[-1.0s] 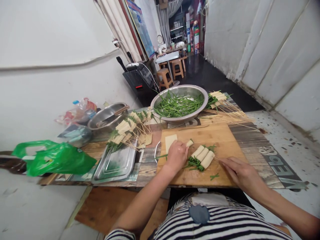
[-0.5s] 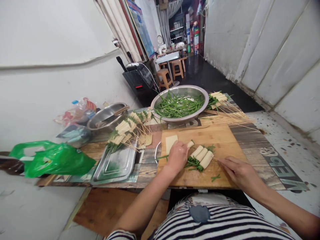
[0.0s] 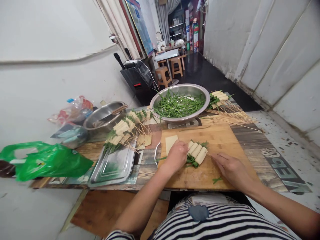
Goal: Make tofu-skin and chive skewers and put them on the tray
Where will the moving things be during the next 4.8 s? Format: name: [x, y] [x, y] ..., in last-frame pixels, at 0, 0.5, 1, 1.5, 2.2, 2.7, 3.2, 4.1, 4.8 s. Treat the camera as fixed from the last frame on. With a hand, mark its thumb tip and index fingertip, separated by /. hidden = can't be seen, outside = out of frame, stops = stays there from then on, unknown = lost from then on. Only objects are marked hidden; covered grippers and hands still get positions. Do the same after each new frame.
row of tofu-skin chive rolls: [197, 153] [199, 150] [215, 137] [214, 138] [215, 137] stops
bamboo skewer: hidden hidden hidden [252, 154] [232, 156] [232, 156] [232, 154] [227, 153] [223, 151]
left hand: [188, 149]/[188, 155] [200, 156]/[192, 145] [216, 145]/[207, 134] [216, 146]/[205, 133] [213, 146]/[208, 138] [213, 146]/[208, 139] stops
right hand: [216, 160]/[211, 160] [220, 157]/[214, 157] [236, 138]/[234, 141] [235, 123]/[234, 125] [272, 180]/[255, 167] [273, 179]/[256, 166] [275, 174]/[253, 162] [259, 167]/[243, 157] [249, 161]/[235, 153]

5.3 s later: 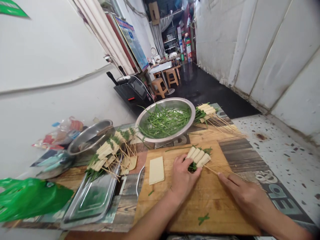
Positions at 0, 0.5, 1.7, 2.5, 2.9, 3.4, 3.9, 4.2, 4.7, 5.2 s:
row of tofu-skin chive rolls: [198, 157] [198, 157] [199, 156] [201, 141] [201, 137] [200, 133] stops
bamboo skewer: [212, 171] [211, 170] [215, 164] [217, 146] hidden hidden hidden hidden hidden hidden
left hand: [198, 168]/[196, 163] [198, 168]/[196, 163] [167, 175]/[166, 165] [154, 182]/[155, 183] [152, 176]/[155, 178] [150, 168]/[153, 173] [150, 171]/[154, 171] [152, 176]/[154, 172] [153, 180]/[155, 184] [151, 178]/[156, 178]
right hand: [238, 185]/[220, 176] [235, 184]/[215, 173] [222, 171]/[229, 175] [220, 154]/[227, 157] unknown

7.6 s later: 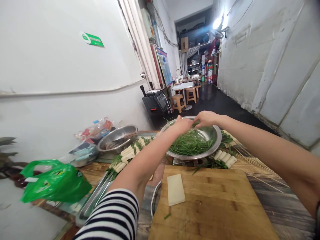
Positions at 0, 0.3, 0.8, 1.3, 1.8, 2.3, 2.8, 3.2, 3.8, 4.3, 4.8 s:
small bunch of chives: [194, 125] [190, 123] [192, 126] [192, 120] [187, 114] [184, 115] [193, 121] [192, 125] [188, 122] [187, 125] [187, 139]
left hand: [191, 125]/[191, 127] [188, 123]/[189, 124] [190, 128]/[193, 128] [190, 119]/[191, 124] [186, 110]/[190, 115] [188, 110]/[188, 114] [198, 121]/[196, 123] [197, 126]/[195, 128] [187, 125]/[186, 130] [187, 115]/[190, 121] [189, 122]/[190, 128]
right hand: [196, 128]/[195, 124] [192, 124]/[192, 123] [195, 128]/[195, 128] [194, 121]/[200, 123] [186, 115]/[193, 122] [187, 118]/[187, 117] [188, 116]/[190, 117] [187, 120]/[191, 121] [193, 114]/[196, 114] [190, 122]/[189, 126] [194, 144]/[190, 139]

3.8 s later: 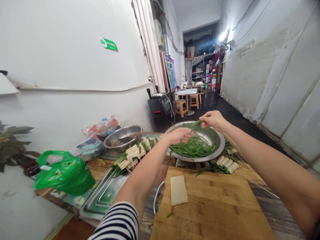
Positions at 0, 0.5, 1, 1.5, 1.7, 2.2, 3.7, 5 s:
small bunch of chives: [194, 126] [193, 129] [193, 141] [192, 154] [195, 137] [191, 130] [196, 131] [167, 191]
left hand: [193, 128]/[191, 133] [194, 119]/[196, 125] [196, 126]/[196, 131] [203, 143]/[201, 149] [198, 137]/[198, 139] [177, 127]/[178, 126] [196, 124]/[202, 125] [185, 177]/[182, 181]
right hand: [199, 118]/[202, 118] [197, 126]/[196, 129] [200, 146]/[196, 141] [195, 151]/[193, 145] [192, 140]/[196, 138] [199, 127]/[204, 125] [199, 138]/[193, 136] [180, 174]/[175, 164]

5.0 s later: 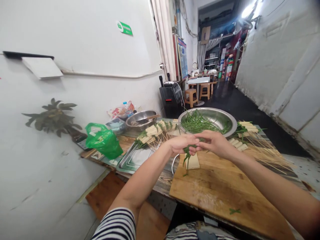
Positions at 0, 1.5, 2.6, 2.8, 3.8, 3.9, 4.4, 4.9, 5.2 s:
tofu-skin sheet: [193, 161] [190, 159] [198, 146] [211, 139] [224, 186] [224, 186] [220, 177] [218, 175] [218, 174]
small bunch of chives: [187, 153] [162, 157] [163, 162] [167, 161] [219, 169] [220, 170] [217, 181] [212, 182] [214, 183]
left hand: [204, 141]/[200, 146] [165, 156]/[164, 162] [167, 159]/[165, 165] [172, 159]/[170, 165] [219, 174]/[221, 176] [220, 175]/[221, 177] [222, 184]/[225, 182] [224, 192]/[224, 189] [225, 196]/[223, 187]
right hand: [197, 142]/[193, 136] [191, 164]/[193, 167] [201, 139]/[201, 141] [211, 133]/[213, 136] [229, 176]/[221, 171] [229, 175]/[223, 173] [229, 182]/[225, 186] unknown

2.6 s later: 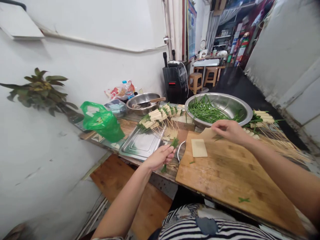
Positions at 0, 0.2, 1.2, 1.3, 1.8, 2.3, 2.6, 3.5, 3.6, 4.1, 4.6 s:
tofu-skin sheet: [208, 135] [225, 128] [235, 176] [235, 176] [231, 167] [228, 165] [227, 164] [226, 163] [226, 163] [229, 163] [225, 162]
small bunch of chives: [171, 149] [176, 148] [231, 160] [232, 160] [228, 171] [222, 171] [224, 172] hidden hidden hidden hidden
left hand: [176, 147]/[173, 152] [182, 147]/[178, 152] [230, 164]/[231, 166] [230, 165]/[231, 166] [233, 175]/[236, 173] [235, 182]/[234, 179] [236, 185]/[232, 177] [232, 172]/[230, 175] [229, 170]/[231, 174] [228, 171]/[231, 176] [230, 174]/[227, 174]
right hand: [213, 127]/[212, 129] [228, 120]/[228, 124] [246, 168]/[234, 161] [245, 167]/[236, 164] [242, 173]/[236, 177] unknown

